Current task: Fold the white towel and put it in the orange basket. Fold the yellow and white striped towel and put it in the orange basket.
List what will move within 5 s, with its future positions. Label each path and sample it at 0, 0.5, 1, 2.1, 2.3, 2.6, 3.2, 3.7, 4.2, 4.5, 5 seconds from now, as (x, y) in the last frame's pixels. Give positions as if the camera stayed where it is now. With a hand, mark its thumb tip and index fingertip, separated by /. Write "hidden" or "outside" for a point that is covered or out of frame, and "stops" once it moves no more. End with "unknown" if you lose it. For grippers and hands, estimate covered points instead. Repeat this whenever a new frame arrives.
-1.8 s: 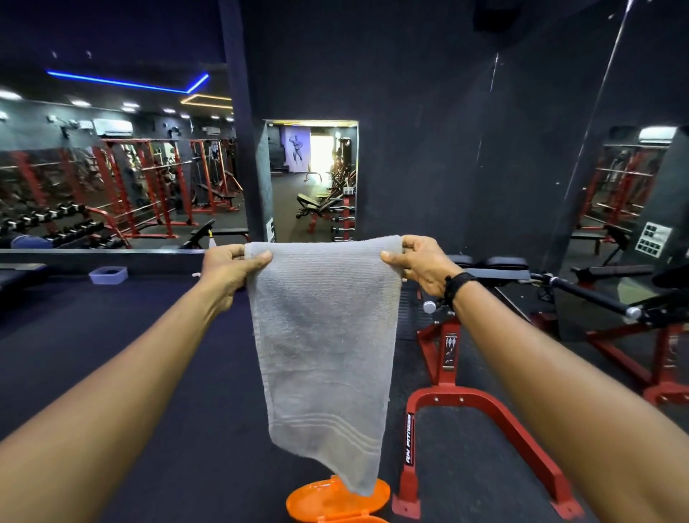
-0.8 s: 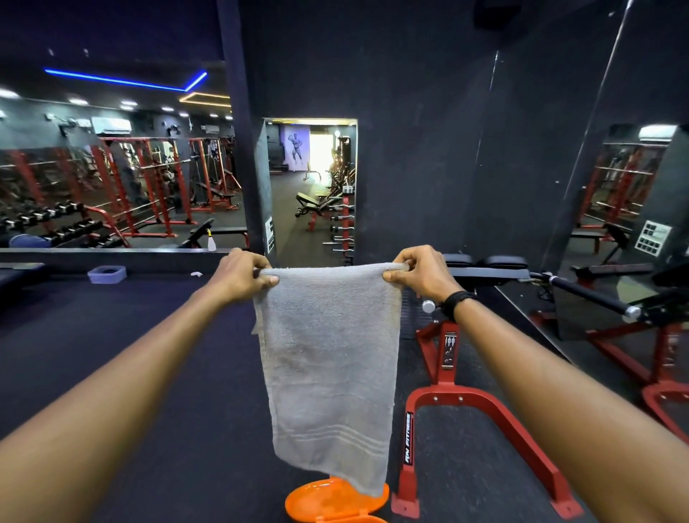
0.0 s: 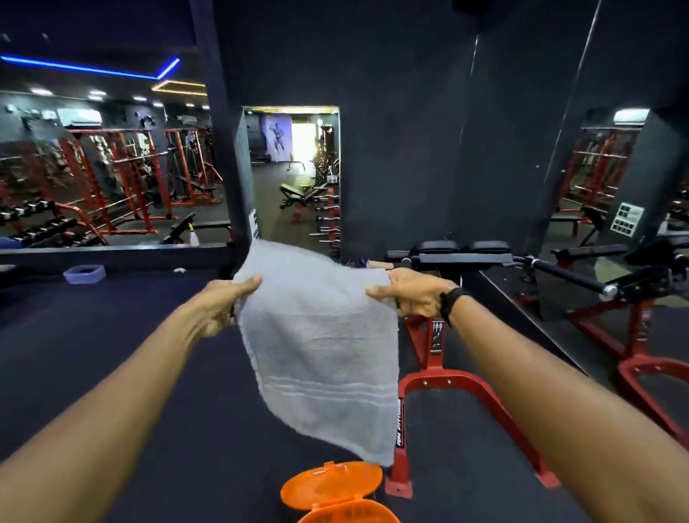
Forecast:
white towel: (323, 345) (312, 337) (319, 339) (335, 332) (330, 348) (336, 389) (331, 501) (328, 507) (328, 507) hidden hidden
left hand: (265, 278)/(266, 288) (261, 299)/(243, 272) (267, 302)/(258, 285) (272, 317)/(260, 307) (275, 345)/(260, 336) (286, 392)/(276, 382) (299, 498)/(293, 486) (305, 473)/(295, 455) (271, 324)/(255, 312) (198, 284)/(170, 270) outside
right hand: (366, 286)/(359, 286) (366, 297)/(377, 254) (367, 295)/(369, 261) (360, 296)/(361, 282) (346, 320)/(350, 309) (352, 380)/(360, 374) (349, 500)/(352, 490) (352, 467)/(357, 450) (330, 297)/(338, 288) (285, 254)/(291, 241) outside

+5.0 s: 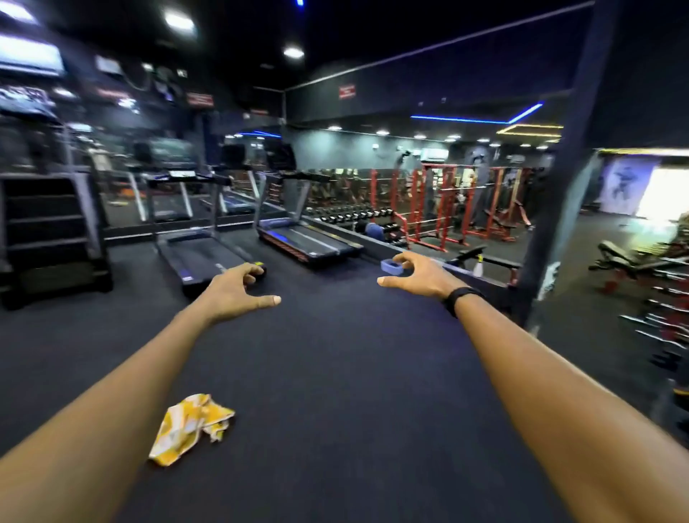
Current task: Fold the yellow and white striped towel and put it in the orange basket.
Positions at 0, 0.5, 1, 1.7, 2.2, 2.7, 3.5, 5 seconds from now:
yellow and white striped towel: (187, 426) (187, 426) (187, 426) (187, 426) (187, 426) (187, 426) (184, 425) (191, 249)
left hand: (278, 301)/(263, 275) (5, 313)/outside (12, 267)/outside (86, 257)/(79, 252) (127, 311)/(124, 310) (158, 390)/(154, 393) (167, 397)/(166, 395) (183, 216)/(188, 208)
right hand: (377, 280)/(392, 260) (132, 285)/(159, 264) (103, 251)/(119, 242) (137, 249)/(148, 245) (158, 312)/(168, 311) (186, 400)/(191, 395) (196, 415)/(193, 408) (218, 206)/(216, 207)

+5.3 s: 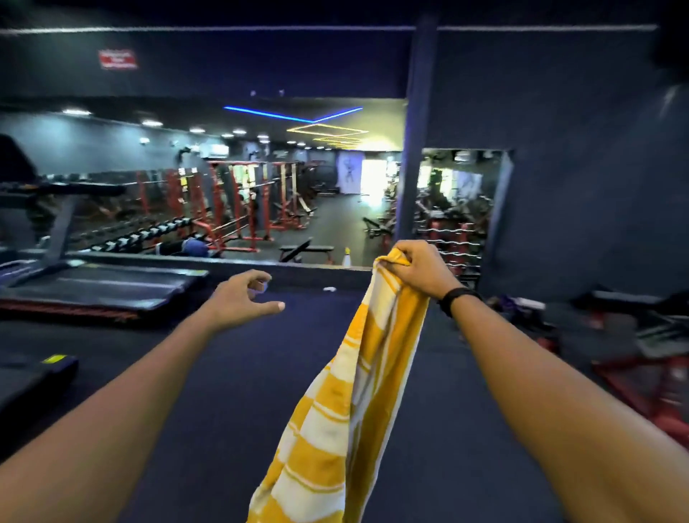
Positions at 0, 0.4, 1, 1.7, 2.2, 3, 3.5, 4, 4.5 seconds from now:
yellow and white striped towel: (344, 410) (667, 465) outside outside outside outside outside outside outside
left hand: (294, 308)/(279, 282) (561, 325)/(537, 293) outside outside outside outside outside outside outside
right hand: (386, 265)/(405, 270) outside outside outside outside outside outside outside outside

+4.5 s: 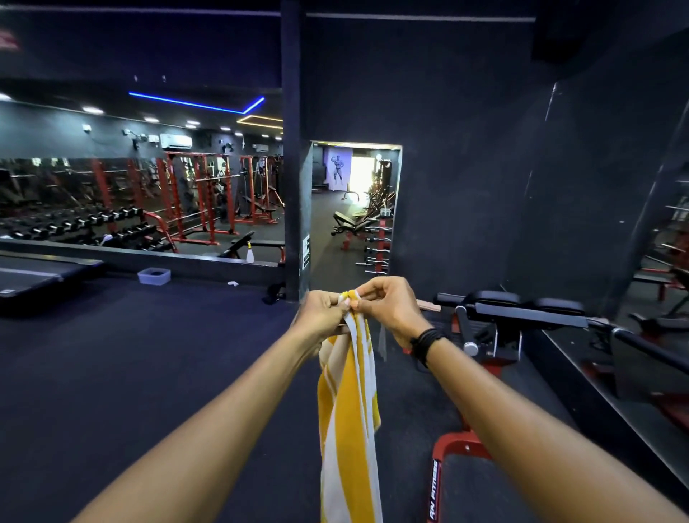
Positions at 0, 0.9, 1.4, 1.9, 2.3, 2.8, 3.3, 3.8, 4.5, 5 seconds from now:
yellow and white striped towel: (349, 415) (340, 388) (316, 393) (353, 427) (360, 370) (347, 395) (345, 404) (353, 410) (344, 400) (345, 378)
left hand: (348, 300)/(358, 309) (345, 260)/(346, 278) (247, 242)/(255, 257) (277, 291)/(277, 299) (312, 335)/(304, 331) (290, 274)/(301, 297) (277, 289)/(280, 294) (288, 303)/(290, 295) (273, 270)/(276, 272) (272, 270)/(261, 253)
right hand: (348, 306)/(353, 301) (345, 326)/(348, 310) (413, 278)/(425, 273) (435, 310)/(439, 290) (438, 324)/(433, 328) (422, 299)/(416, 298) (432, 297)/(420, 300) (439, 293)/(428, 296) (423, 287)/(421, 289) (427, 283)/(426, 265)

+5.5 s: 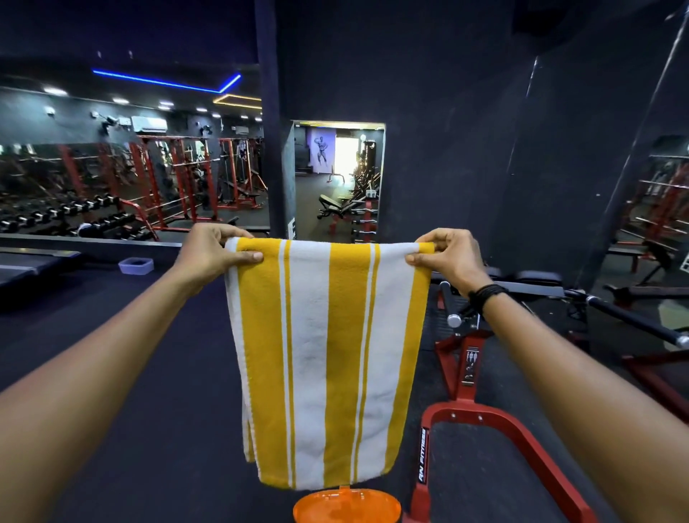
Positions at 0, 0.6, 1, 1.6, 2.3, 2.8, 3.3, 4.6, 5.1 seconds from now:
yellow and white striped towel: (326, 361) (343, 299) (352, 358) (338, 337) (351, 349) (366, 357) (339, 320) (398, 407) (420, 496)
left hand: (262, 257)/(253, 244) (288, 260)/(288, 245) (269, 289)/(272, 288) (271, 296)/(263, 267) (303, 279)/(285, 285) (354, 265)/(347, 289) (300, 244)/(307, 224) (283, 404)/(273, 383) (312, 465)/(303, 447)
right hand: (407, 259)/(417, 249) (425, 259)/(418, 251) (413, 278)/(405, 285) (410, 290)/(415, 267) (390, 267)/(410, 272) (330, 297)/(334, 287) (382, 361)/(362, 309) (399, 379)/(419, 367) (409, 474)/(425, 459)

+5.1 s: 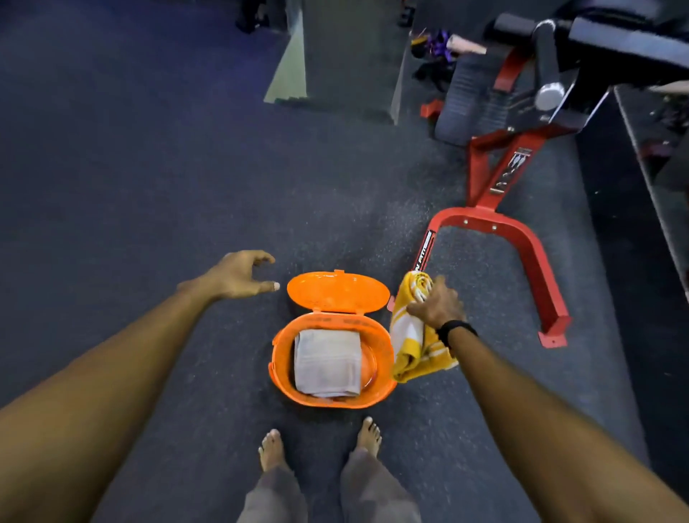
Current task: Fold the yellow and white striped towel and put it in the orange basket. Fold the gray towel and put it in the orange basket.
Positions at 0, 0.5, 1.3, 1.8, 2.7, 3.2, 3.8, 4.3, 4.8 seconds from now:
yellow and white striped towel: (418, 332) (319, 351) hidden hidden hidden hidden hidden hidden hidden
left hand: (279, 286)/(272, 260) (276, 299)/(273, 278) (303, 20)/outside (526, 8)/outside unknown
right hand: (409, 304)/(434, 288) (385, 324)/(398, 301) (561, 39)/(585, 9) outside unknown

